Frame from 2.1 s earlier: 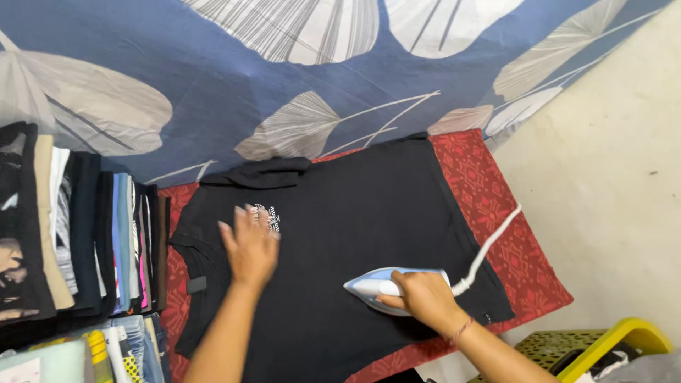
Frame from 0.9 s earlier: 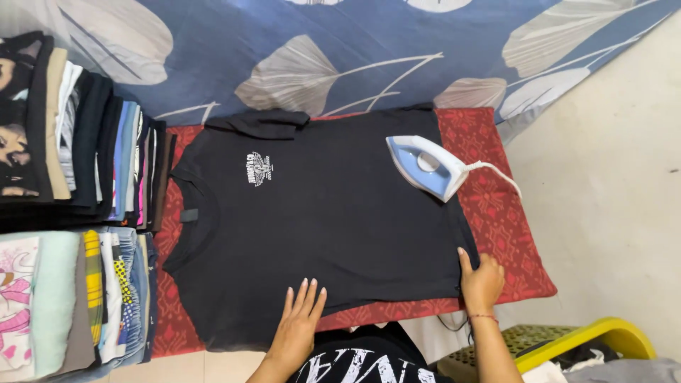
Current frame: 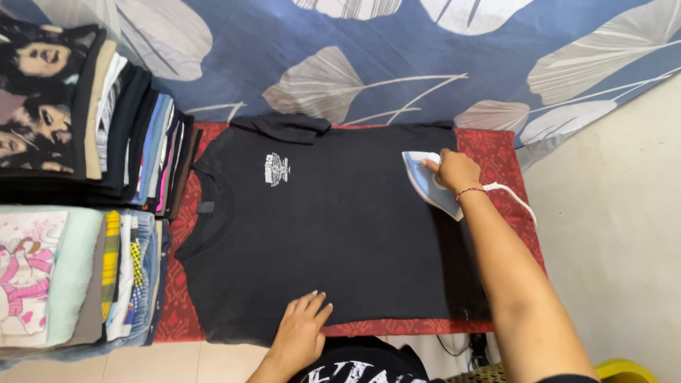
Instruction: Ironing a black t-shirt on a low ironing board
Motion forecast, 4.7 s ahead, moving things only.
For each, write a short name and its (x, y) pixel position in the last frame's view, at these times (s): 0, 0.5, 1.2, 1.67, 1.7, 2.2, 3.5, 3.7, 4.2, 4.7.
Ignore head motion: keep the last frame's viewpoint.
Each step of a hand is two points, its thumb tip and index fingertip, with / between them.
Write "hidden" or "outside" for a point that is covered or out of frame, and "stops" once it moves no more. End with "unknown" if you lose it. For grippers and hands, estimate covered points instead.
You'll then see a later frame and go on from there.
blue and white iron: (434, 183) (407, 294) (447, 262) (413, 258) (412, 252) (449, 201) (369, 235) (300, 252) (217, 274) (213, 274)
left hand: (317, 333)/(330, 305) (340, 294)/(343, 281) (375, 295)/(368, 260) (373, 295)/(364, 259) (373, 295)/(364, 259) (372, 295)/(363, 260) (243, 282)/(214, 264) (210, 285)/(183, 270) (206, 319)/(184, 311) (209, 327)/(209, 335)
right hand: (424, 164)/(446, 164) (397, 308)/(414, 292) (442, 242)/(467, 250) (409, 241)/(433, 244) (407, 236)/(431, 240) (445, 182)/(463, 188) (357, 226)/(375, 215) (285, 257)/(296, 237) (193, 283)/(210, 260) (188, 286)/(207, 264)

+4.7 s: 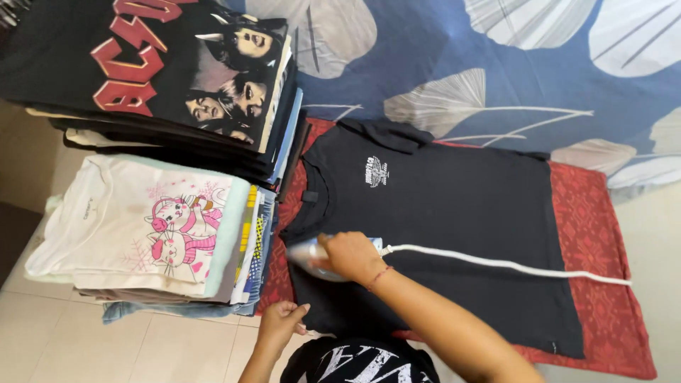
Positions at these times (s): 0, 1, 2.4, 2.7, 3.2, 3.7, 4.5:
blue and white iron: (332, 257) (450, 292) (363, 234) (326, 224) (357, 228) (351, 212) (341, 158)
left hand: (305, 308)/(303, 315) (306, 312)/(303, 311) (313, 274)/(299, 252) (312, 274)/(287, 251) (312, 273)/(287, 250) (313, 272)/(287, 249) (335, 206)/(322, 188)
right hand: (315, 264)/(331, 247) (437, 295)/(458, 280) (352, 237)/(369, 222) (313, 230)/(329, 215) (344, 233)/(361, 219) (341, 209)/(359, 198) (328, 150)/(343, 145)

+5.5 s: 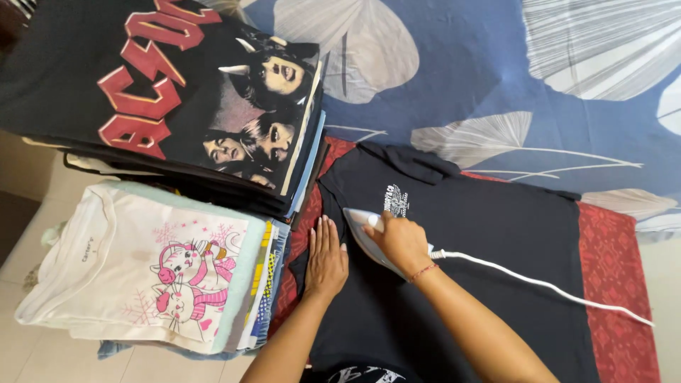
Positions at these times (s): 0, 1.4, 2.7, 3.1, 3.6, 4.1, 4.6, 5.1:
blue and white iron: (381, 238) (494, 232) (419, 202) (394, 188) (374, 185) (403, 239) (563, 268) (560, 243)
left hand: (344, 247)/(333, 221) (351, 244)/(348, 222) (349, 244)/(345, 222) stops
right hand: (367, 233)/(385, 226) (491, 221)/(511, 223) (406, 197)/(421, 190) (380, 179)/(396, 176) (362, 172)/(377, 167) (393, 224)/(410, 219) (564, 247)/(581, 259) (562, 219)/(580, 237)

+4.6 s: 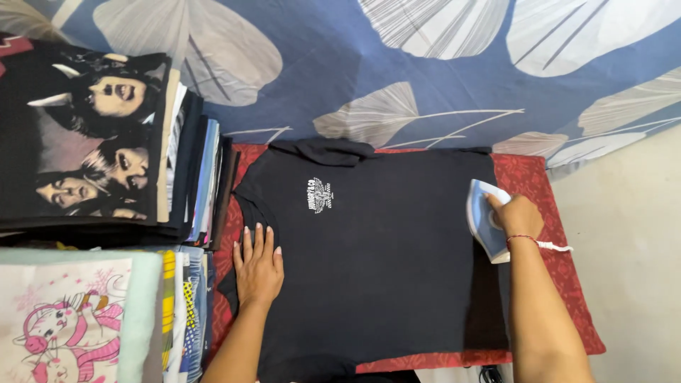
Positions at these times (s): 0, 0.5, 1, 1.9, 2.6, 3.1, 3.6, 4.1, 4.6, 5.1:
blue and white iron: (490, 219) (484, 195) (484, 193) (397, 244) (453, 211) (468, 259) (508, 323) (488, 310) (477, 223) (393, 326)
right hand: (484, 200)/(504, 207) (480, 173)/(500, 185) (479, 175)/(500, 188) (395, 258)/(404, 238) (442, 201)/(462, 201) (468, 275)/(477, 258) (500, 347)/(512, 330) (483, 307)/(501, 302) (471, 208)/(487, 209) (386, 349)/(389, 324)

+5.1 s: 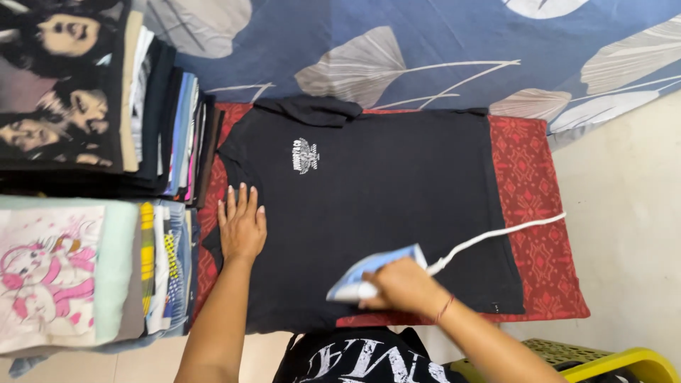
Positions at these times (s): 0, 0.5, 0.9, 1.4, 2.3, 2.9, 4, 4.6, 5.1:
blue and white iron: (376, 277) (366, 252) (247, 273) (244, 289) (211, 260) (258, 270) (350, 304) (387, 263) (479, 254)
left hand: (261, 211)/(253, 191) (273, 285)/(255, 260) (248, 315)/(217, 297) (246, 326)/(235, 336) (242, 330)/(235, 334) (243, 328)/(236, 333) (240, 329)/(234, 332) (289, 237)/(275, 211) (292, 220)/(276, 198)
right hand: (367, 298)/(372, 275) (353, 248)/(375, 230) (245, 276)/(264, 255) (246, 293)/(261, 270) (214, 252)/(235, 235) (260, 256)/(281, 241) (341, 313)/(362, 294) (379, 260)/(402, 255) (478, 267)/(491, 254)

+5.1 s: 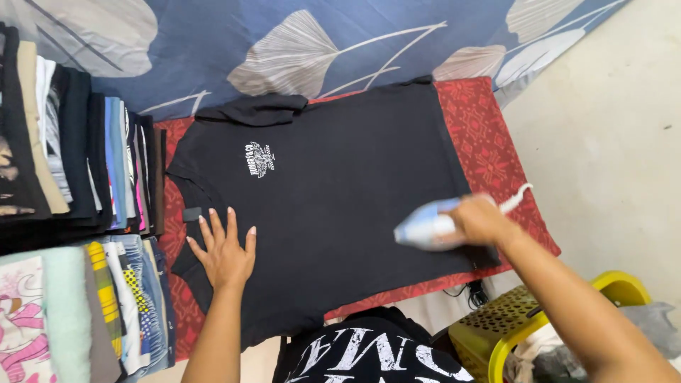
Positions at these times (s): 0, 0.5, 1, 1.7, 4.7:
blue and white iron: (438, 224) (426, 243) (459, 146) (474, 113) hidden
black t-shirt with white logo: (328, 206) (328, 206) (328, 206) (328, 206) (388, 186)
left hand: (253, 231)/(231, 212) (254, 230)/(232, 211) (251, 234)/(228, 215) (214, 296)/(180, 292) (205, 31)/(225, 20)
right hand: (440, 237)/(451, 221) (417, 253)/(428, 237) (446, 130)/(467, 132) (362, 126)/(366, 119) (364, 364)/(348, 335)

